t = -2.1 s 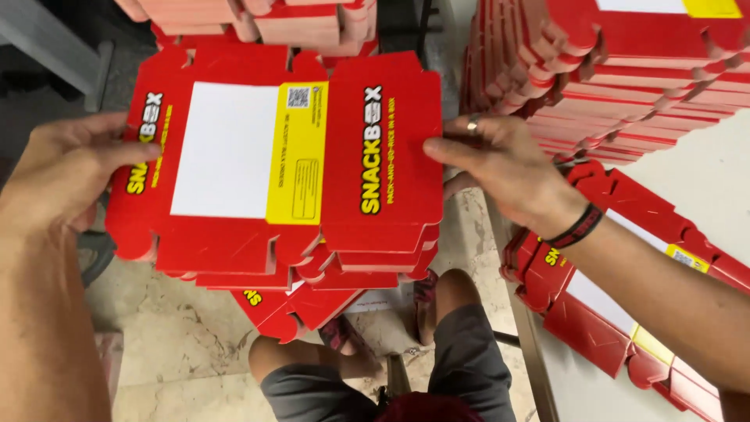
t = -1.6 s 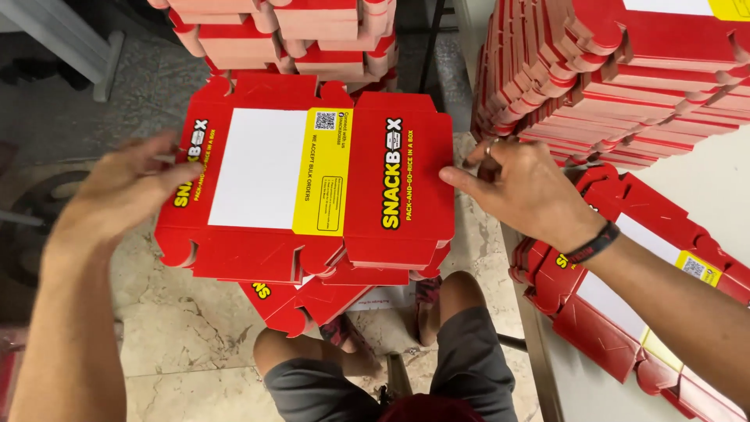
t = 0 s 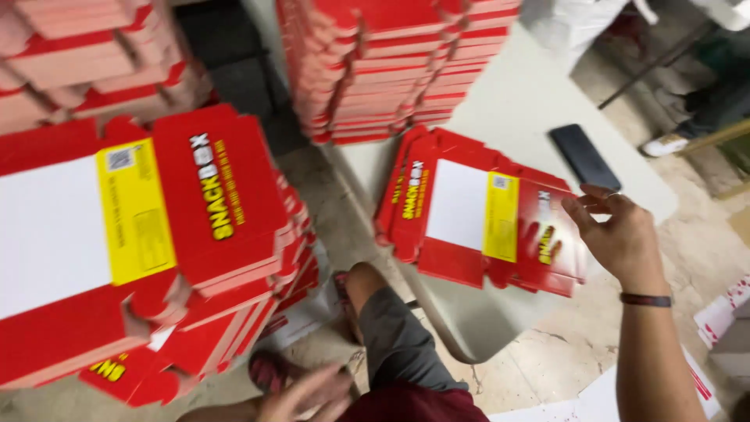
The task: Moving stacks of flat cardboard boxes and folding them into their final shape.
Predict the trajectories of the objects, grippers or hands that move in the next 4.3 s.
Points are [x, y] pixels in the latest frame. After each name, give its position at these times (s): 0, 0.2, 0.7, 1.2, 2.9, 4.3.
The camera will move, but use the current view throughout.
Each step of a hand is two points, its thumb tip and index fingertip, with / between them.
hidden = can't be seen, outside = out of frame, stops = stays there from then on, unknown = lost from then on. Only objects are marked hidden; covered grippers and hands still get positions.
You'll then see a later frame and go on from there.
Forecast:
stack of flat red Snackbox cartons: [490, 215] [490, 215] [477, 219] [470, 215] [677, 206] [534, 227]
right hand: [563, 205]/[576, 197] [574, 212]/[585, 217] [549, 222]/[560, 246] [541, 223]/[554, 244] unknown

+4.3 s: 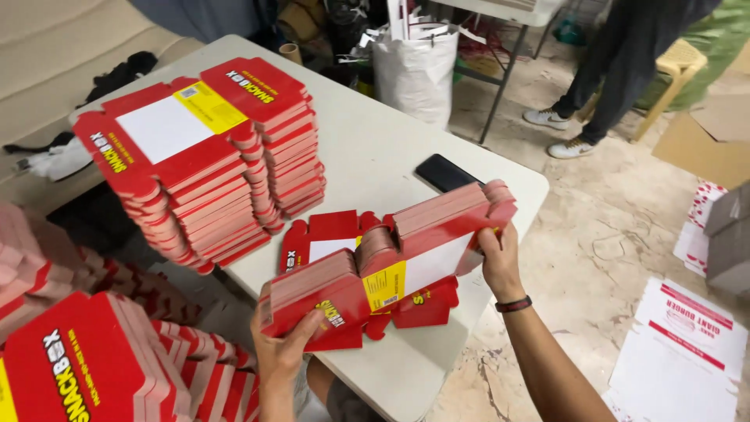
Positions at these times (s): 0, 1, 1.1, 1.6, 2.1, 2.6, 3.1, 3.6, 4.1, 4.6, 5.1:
stack of flat red Snackbox cartons: [389, 267] [384, 336] outside outside outside outside outside outside outside outside outside
left hand: [312, 311]/[288, 271] outside outside outside outside outside outside outside outside outside outside
right hand: [485, 231]/[490, 240] [484, 288]/[482, 269] [434, 367]/[435, 320] outside outside outside outside outside outside outside outside

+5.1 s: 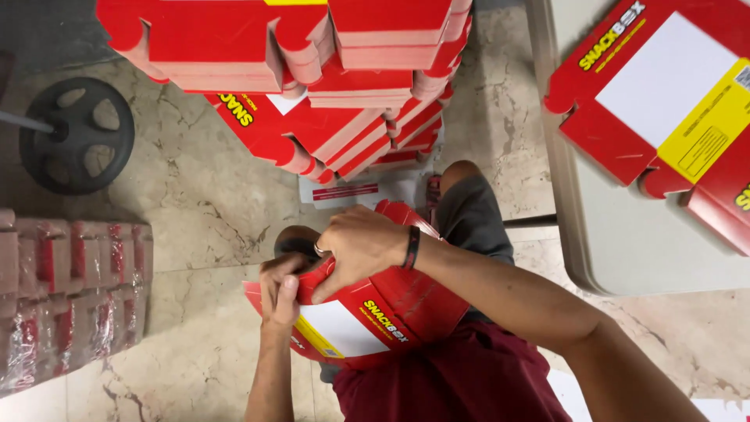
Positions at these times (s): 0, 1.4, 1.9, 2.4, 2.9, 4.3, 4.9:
stack of flat red Snackbox cartons: [357, 307] [379, 341] [378, 346] [376, 338] [369, 335] [360, 321] [351, 325]
left hand: [295, 275]/[316, 280] [251, 325]/[289, 338] [252, 334]/[287, 342] [254, 331]/[280, 348] [255, 329]/[280, 344] [260, 310]/[291, 324] [259, 309]/[289, 326]
right hand: [314, 300]/[342, 266] [435, 333]/[416, 323] [432, 329]/[397, 286] [430, 303]/[407, 302] [426, 340]/[403, 305] [414, 297]/[394, 267] [410, 318]/[386, 274]

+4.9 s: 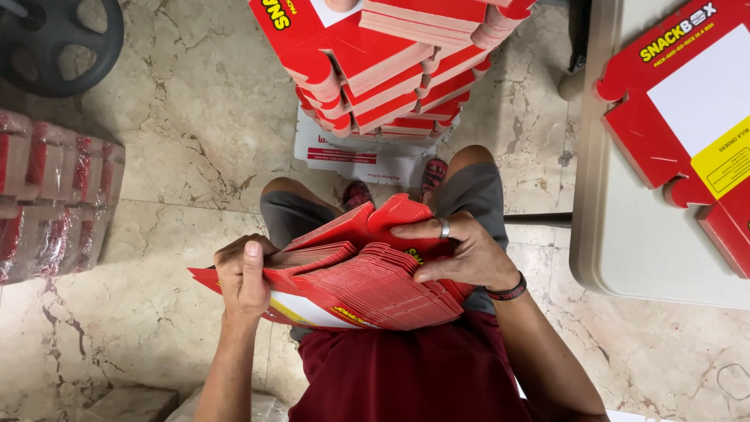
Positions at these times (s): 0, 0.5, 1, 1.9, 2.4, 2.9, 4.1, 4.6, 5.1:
left hand: [249, 243]/[276, 269] [249, 244]/[277, 267] [248, 244]/[279, 262] [250, 243]/[280, 263] [252, 244]/[280, 265] [251, 244]/[281, 263] [256, 246]/[262, 276] [255, 247]/[258, 278] [257, 245]/[264, 275]
right hand: [412, 281]/[395, 231] [410, 246]/[401, 220] [407, 284]/[392, 237] [401, 284]/[387, 230] [401, 244]/[380, 240] [394, 286]/[381, 235] [386, 251]/[375, 235] [382, 292]/[368, 246] [388, 250]/[358, 252]

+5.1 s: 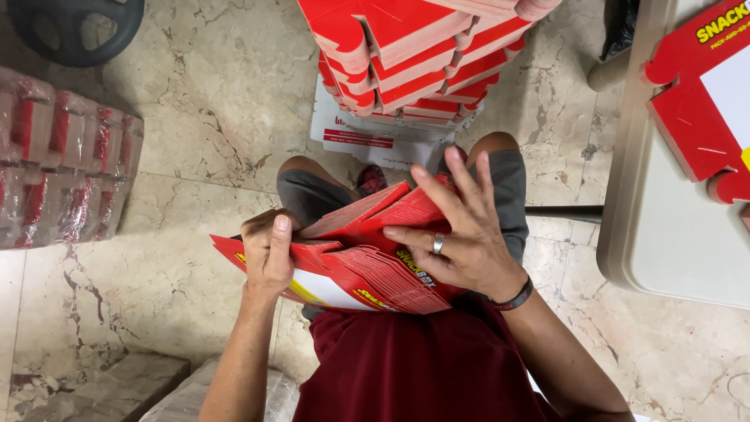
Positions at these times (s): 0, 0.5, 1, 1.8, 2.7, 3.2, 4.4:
right hand: [413, 231]/[384, 230] [398, 269]/[388, 229] [401, 255]/[379, 231] [396, 247]/[380, 232] [388, 271]/[377, 234] [386, 261]/[369, 246] [382, 269]/[367, 236]

